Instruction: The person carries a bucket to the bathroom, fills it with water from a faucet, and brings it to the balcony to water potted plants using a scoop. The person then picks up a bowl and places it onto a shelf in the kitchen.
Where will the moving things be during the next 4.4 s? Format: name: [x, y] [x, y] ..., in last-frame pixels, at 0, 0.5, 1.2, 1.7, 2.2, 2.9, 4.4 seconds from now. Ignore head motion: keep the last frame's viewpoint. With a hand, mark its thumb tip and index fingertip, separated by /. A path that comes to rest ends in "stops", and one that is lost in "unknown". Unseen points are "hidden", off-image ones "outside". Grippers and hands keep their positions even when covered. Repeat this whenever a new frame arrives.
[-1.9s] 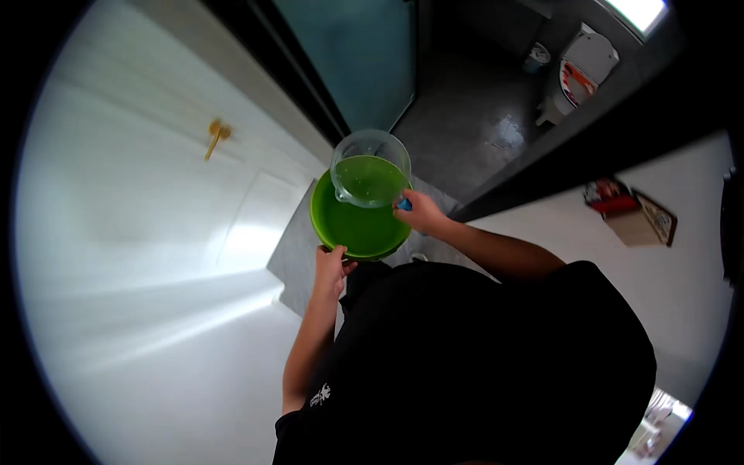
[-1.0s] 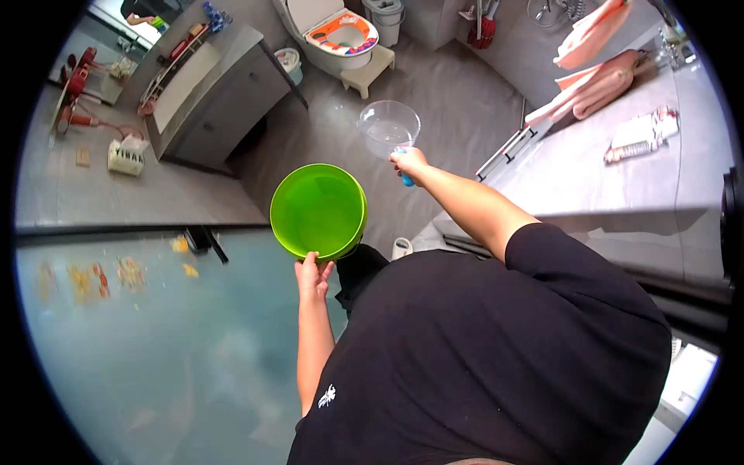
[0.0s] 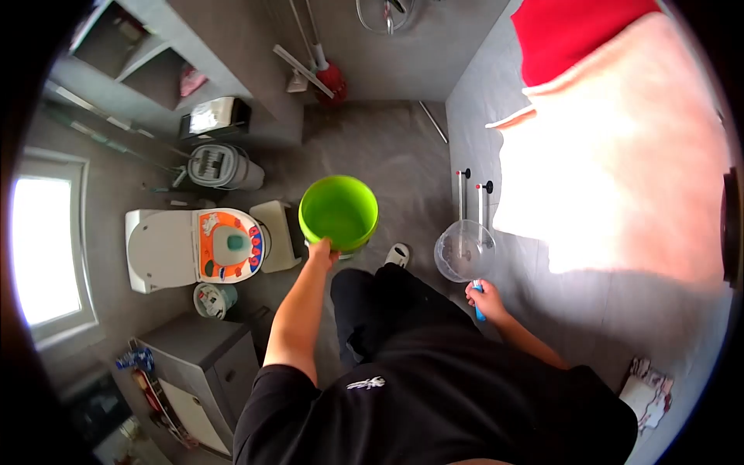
green plastic bucket: [338, 214] [377, 126] [382, 108] [382, 108] [382, 108] [382, 108] hidden
clear scoop with blue handle: [465, 252] [452, 255] [436, 224] [457, 186] [476, 258] [463, 426] [648, 277]
chrome faucet lever: [388, 15] [388, 15] [388, 15] outside outside outside hidden
left hand: [331, 233]/[329, 233] [369, 137]/[368, 139] [389, 62]/[392, 63] [401, 5]/[404, 9] [426, 198]/[427, 193] [442, 307]/[440, 303] [592, 231]/[588, 229]
right hand: [471, 289]/[470, 289] [437, 277]/[439, 278] [420, 242]/[421, 245] [438, 221]/[450, 217] [467, 308]/[479, 298] [448, 429]/[446, 428] [644, 293]/[643, 291]

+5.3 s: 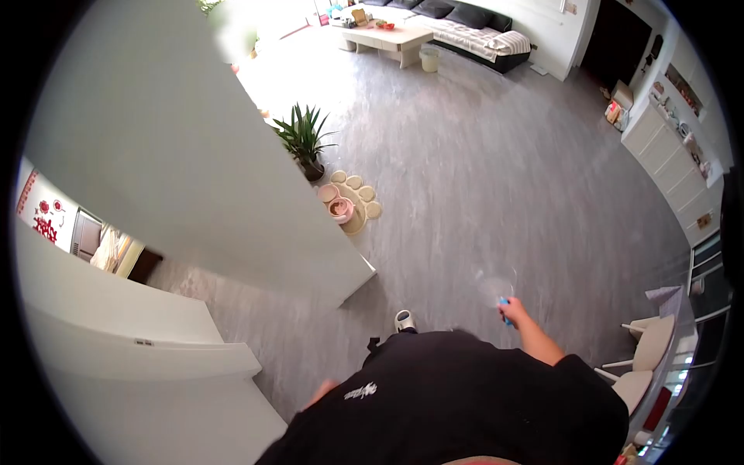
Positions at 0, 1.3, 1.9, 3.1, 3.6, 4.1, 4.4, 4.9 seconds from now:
clear scoop with blue handle: [495, 292] hidden [374, 27] [303, 23] [287, 33] [279, 35] [275, 33] [297, 15]
pink plastic bowl: hidden [233, 70] [233, 70] [233, 70] [233, 70] [237, 66] [260, 34] [296, 10]
left hand: [340, 372]/[341, 372] [343, 68]/[342, 70] [347, 78]/[348, 80] [269, 55]/[266, 58] [240, 62]/[236, 62] [240, 62]/[239, 63] [258, 34]/[258, 33] [288, 12]/[289, 11]
right hand: [499, 302]/[501, 303] [449, 80]/[450, 81] [383, 26]/[384, 27] [308, 22]/[309, 22] [287, 29]/[288, 30] [278, 32]/[280, 32] [276, 29]/[278, 30] [295, 15]/[299, 16]

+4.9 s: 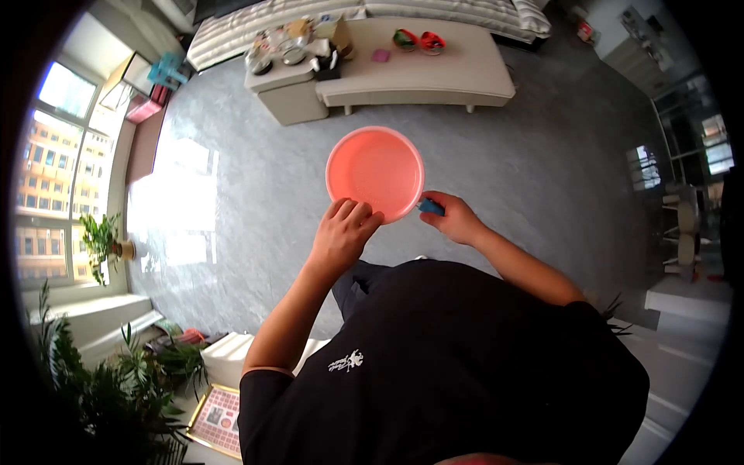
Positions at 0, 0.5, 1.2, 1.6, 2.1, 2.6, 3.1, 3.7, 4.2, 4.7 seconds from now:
clear scoop with blue handle: [389, 192] [518, 125] [635, 132] [646, 103] [668, 155] [677, 125] [682, 156] [692, 144] [693, 167] [700, 160]
pink plastic bowl: [374, 174] [507, 114] [634, 128] [644, 100] [667, 160] [677, 124] [682, 161] [692, 145] [692, 171] [700, 161]
left hand: [369, 224]/[378, 219] [505, 139]/[511, 130] [632, 115]/[637, 112] [639, 87]/[634, 86] [655, 109]/[654, 110] [627, 96]/[624, 95] [673, 114]/[671, 114] [662, 116]/[661, 115] [690, 134]/[689, 134] [680, 134]/[680, 134]
right hand: [424, 214]/[423, 197] [541, 144]/[535, 136] [639, 144]/[638, 145] [651, 115]/[649, 115] [668, 156]/[667, 157] [679, 131]/[678, 130] [683, 155]/[682, 158] [693, 147]/[693, 148] [694, 167]/[693, 169] [701, 162]/[700, 164]

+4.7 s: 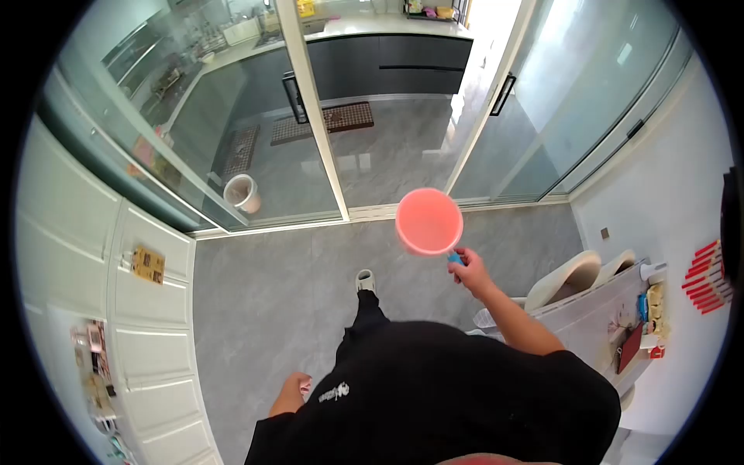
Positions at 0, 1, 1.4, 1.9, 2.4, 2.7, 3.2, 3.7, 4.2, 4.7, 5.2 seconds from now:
clear scoop with blue handle: [430, 238] [427, 48] [433, 23] [444, 1] [445, 9] [449, 15] [441, 7] [444, 6] [440, 12] [450, 17] outside
pink plastic bowl: [429, 222] [429, 43] [434, 20] outside [446, 6] [449, 11] [442, 3] [444, 4] [439, 10] [451, 15] outside
left hand: [311, 375]/[310, 379] [333, 141]/[332, 145] [349, 72]/[347, 75] [371, 70]/[370, 74] [385, 56]/[382, 60] [382, 37]/[380, 40] [359, 81]/[359, 85] [392, 43]/[390, 45] [399, 55]/[397, 59] [399, 49]/[398, 53] [406, 64]/[404, 68]
right hand: [451, 260]/[451, 251] [438, 73]/[439, 75] [441, 40]/[442, 42] [450, 6]/[452, 7] [450, 12]/[454, 12] [453, 16]/[457, 16] [447, 11]/[456, 12] [452, 3]/[455, 4] [444, 4]/[448, 3] [453, 7]/[457, 7] [406, 0]/[404, 0]

